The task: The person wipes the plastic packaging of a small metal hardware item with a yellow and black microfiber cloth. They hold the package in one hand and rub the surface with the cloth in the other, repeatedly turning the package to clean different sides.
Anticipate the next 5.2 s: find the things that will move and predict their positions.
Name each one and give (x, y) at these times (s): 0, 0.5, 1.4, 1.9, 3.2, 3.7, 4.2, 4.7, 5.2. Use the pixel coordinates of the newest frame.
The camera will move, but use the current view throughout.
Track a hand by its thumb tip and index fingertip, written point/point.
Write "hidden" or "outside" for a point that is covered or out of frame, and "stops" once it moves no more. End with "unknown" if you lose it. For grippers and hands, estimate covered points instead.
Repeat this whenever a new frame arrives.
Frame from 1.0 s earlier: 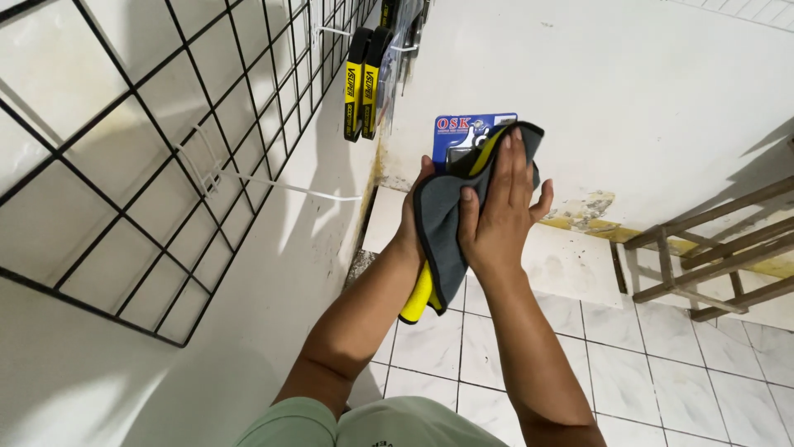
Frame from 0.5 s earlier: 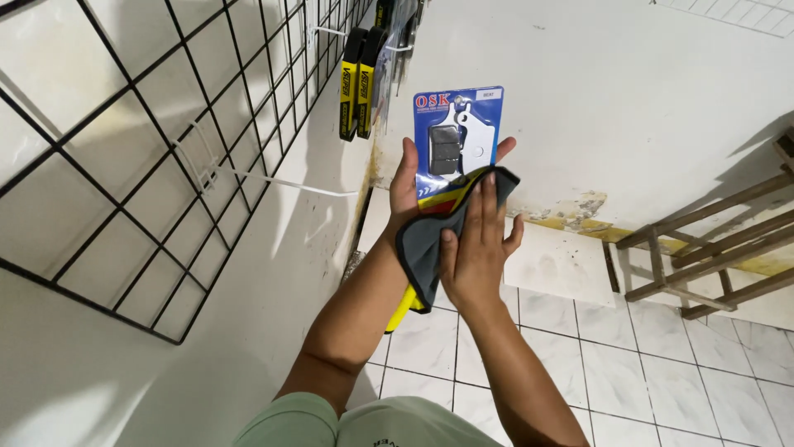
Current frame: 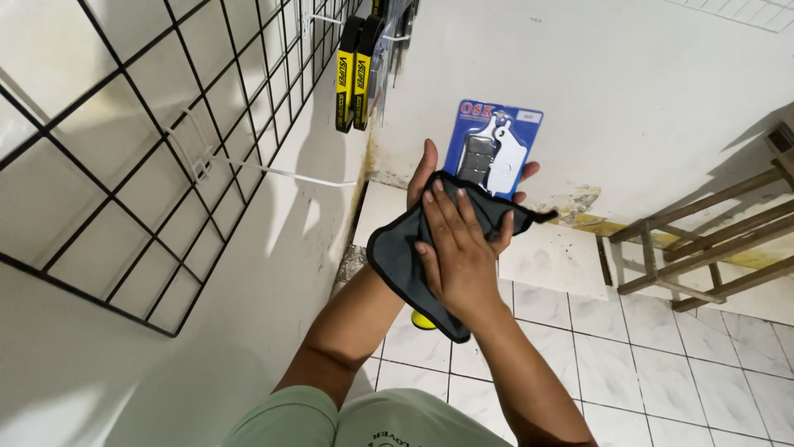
blue brake pad package: (491, 155) (469, 143) (445, 148) (458, 157) (463, 170) (473, 173) (482, 176) (484, 177) (474, 170)
yellow and black microfiber cloth: (422, 255) (459, 240) (451, 246) (461, 242) (496, 313) (452, 263) (440, 273) (429, 266) (424, 270)
left hand: (425, 135)/(515, 152) (416, 135)/(477, 127) (393, 140)/(468, 124) (406, 164)/(444, 151) (410, 160)/(476, 137) (414, 171)/(478, 152) (414, 168)/(474, 165) (405, 157)/(481, 167) (395, 159)/(479, 160)
right hand: (416, 242)/(424, 196) (458, 235)/(457, 200) (465, 236)/(465, 203) (461, 223)/(494, 168) (520, 333)/(540, 297) (431, 284)/(464, 234) (419, 287)/(444, 234) (406, 286)/(425, 231) (409, 278)/(423, 225)

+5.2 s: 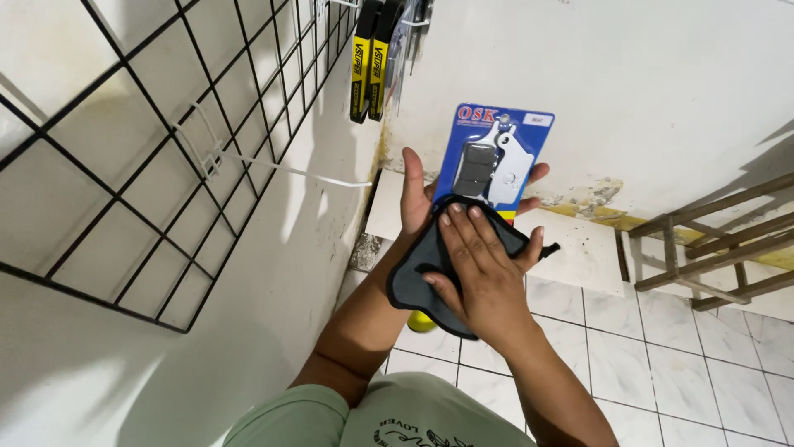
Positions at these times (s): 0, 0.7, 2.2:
left hand: (411, 150)/(499, 152) (406, 146)/(514, 144) (398, 153)/(471, 160)

